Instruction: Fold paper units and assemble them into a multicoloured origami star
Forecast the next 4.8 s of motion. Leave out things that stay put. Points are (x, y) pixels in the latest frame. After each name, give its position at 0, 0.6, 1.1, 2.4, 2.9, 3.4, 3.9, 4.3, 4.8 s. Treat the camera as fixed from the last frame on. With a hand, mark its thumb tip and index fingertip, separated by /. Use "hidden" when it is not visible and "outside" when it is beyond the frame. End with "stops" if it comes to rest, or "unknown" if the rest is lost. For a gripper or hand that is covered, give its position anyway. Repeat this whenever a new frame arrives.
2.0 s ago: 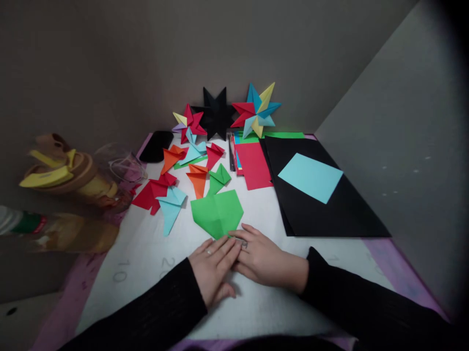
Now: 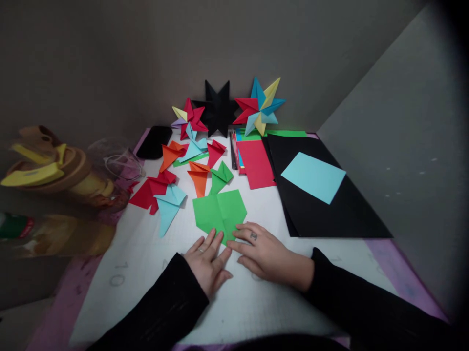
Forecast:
green folded paper sheet: (221, 214) (221, 214) (221, 214) (224, 213) (213, 217) (228, 208) (236, 230) (228, 236) (229, 214)
left hand: (228, 273)/(231, 249) (225, 278)/(225, 242) (210, 251)/(202, 228) (225, 273)/(229, 244) (214, 249)/(216, 236) (208, 257)/(218, 242) unknown
right hand: (241, 257)/(229, 245) (240, 260)/(227, 244) (239, 258)/(227, 245) (249, 227)/(250, 209) (243, 245)/(235, 221) (252, 227)/(248, 217) (259, 223)/(257, 220) (256, 230)/(247, 223) (255, 220)/(249, 212)

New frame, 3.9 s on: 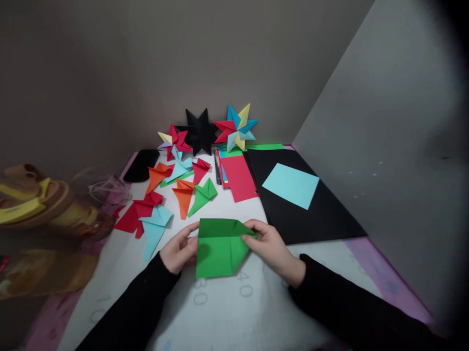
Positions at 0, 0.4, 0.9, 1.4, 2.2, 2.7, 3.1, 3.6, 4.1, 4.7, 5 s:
green folded paper sheet: (221, 246) (213, 253) (213, 231) (210, 226) (224, 237) (224, 235) (212, 228) (203, 225) (205, 227) (212, 227) (212, 226)
right hand: (243, 237)/(241, 234) (239, 244)/(231, 238) (238, 234)/(233, 227) (231, 246)/(229, 219) (224, 254)/(223, 240) (220, 263)/(221, 238) (220, 259)/(224, 235) (222, 253)/(225, 249) (221, 257)/(227, 262) stops

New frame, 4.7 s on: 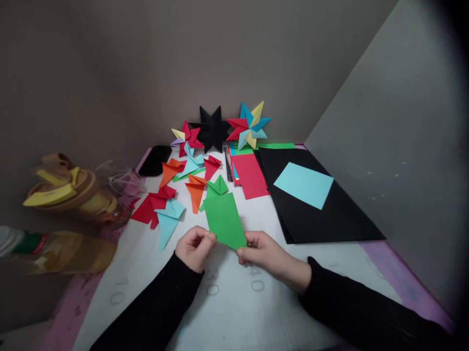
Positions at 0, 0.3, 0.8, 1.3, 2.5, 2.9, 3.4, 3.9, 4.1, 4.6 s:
green folded paper sheet: (224, 220) (224, 220) (215, 220) (232, 238) (228, 228) (228, 221) (221, 230) (223, 218) (228, 219) (222, 241)
left hand: (214, 233)/(210, 241) (228, 242)/(222, 250) (231, 246)/(225, 258) (236, 275)/(227, 280) (217, 233)/(208, 243) (216, 232)/(215, 224) (222, 239)/(216, 233) (225, 241)/(220, 242) (206, 232)/(191, 212) (199, 240)/(205, 233)
right hand: (236, 254)/(239, 256) (235, 253)/(238, 257) (234, 251)/(242, 255) (244, 237)/(253, 242) (237, 251)/(240, 255) (242, 237)/(237, 240) (236, 259)/(231, 222) (248, 227)/(249, 230) (253, 225)/(255, 223) (261, 240)/(251, 238)

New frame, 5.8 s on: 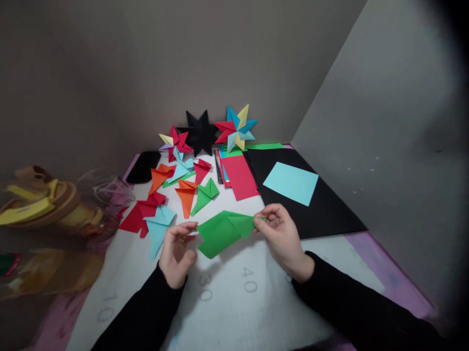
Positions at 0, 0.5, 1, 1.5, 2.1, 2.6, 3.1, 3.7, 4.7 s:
green folded paper sheet: (222, 231) (225, 258) (225, 259) (224, 261) (225, 268) (226, 266) (225, 271) (228, 277) (226, 266)
left hand: (198, 250)/(191, 238) (220, 253)/(219, 242) (219, 252)/(221, 245) (217, 251)/(221, 241) (221, 256)/(225, 245) (222, 253)/(221, 247) (220, 251)/(220, 256) (223, 257)/(221, 263) (218, 253)/(216, 262)
right hand: (256, 220)/(263, 217) (250, 242)/(255, 239) (248, 239)/(254, 234) (246, 240)/(250, 232) (240, 250)/(239, 247) (240, 246)/(241, 240) (240, 248)/(241, 242) (240, 253)/(239, 243) (254, 227)/(259, 237)

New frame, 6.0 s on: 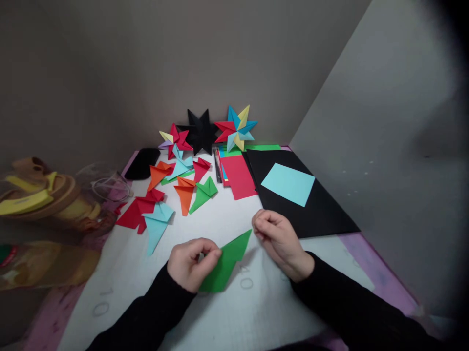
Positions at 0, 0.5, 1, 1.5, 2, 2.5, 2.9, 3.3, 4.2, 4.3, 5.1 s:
green folded paper sheet: (225, 261) (229, 256) (228, 253) (227, 252) (229, 260) (226, 265) (226, 279) (197, 238) (220, 279) (219, 278) (229, 284)
left hand: (218, 250)/(217, 258) (220, 249)/(220, 248) (216, 247)/(218, 244) (214, 246)/(217, 242) (217, 247)/(216, 255) (219, 247)/(214, 257) (227, 255)/(218, 268) (194, 224)/(190, 229) (218, 243)/(213, 254) (213, 238)/(209, 248) (221, 248)/(217, 263)
right hand: (253, 224)/(259, 232) (239, 237)/(238, 238) (239, 237)/(239, 238) (238, 236)/(241, 238) (237, 238)/(245, 244) (231, 247)/(245, 253) (225, 264)/(240, 264) (226, 263)/(240, 266) (223, 259)/(229, 264) (223, 258)/(229, 263) (227, 265)/(233, 270)

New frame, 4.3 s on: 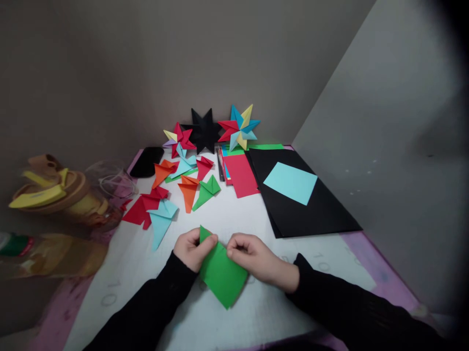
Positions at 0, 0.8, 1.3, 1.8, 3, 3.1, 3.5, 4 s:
green folded paper sheet: (222, 271) (232, 276) (235, 277) (222, 234) (208, 224) (208, 223) (209, 217) (205, 206)
left hand: (216, 234)/(212, 243) (224, 243)/(220, 257) (195, 221)/(196, 225) (204, 228)/(204, 237) (194, 240)/(209, 232) (193, 242)/(208, 234) (194, 246)/(200, 250) (212, 229)/(213, 230)
right hand: (226, 252)/(232, 257) (230, 259)/(236, 264) (233, 252)/(242, 257) (224, 216)/(230, 222) (233, 224)/(227, 210) (235, 222)/(229, 211) (236, 213)/(237, 211) (216, 227)/(215, 219)

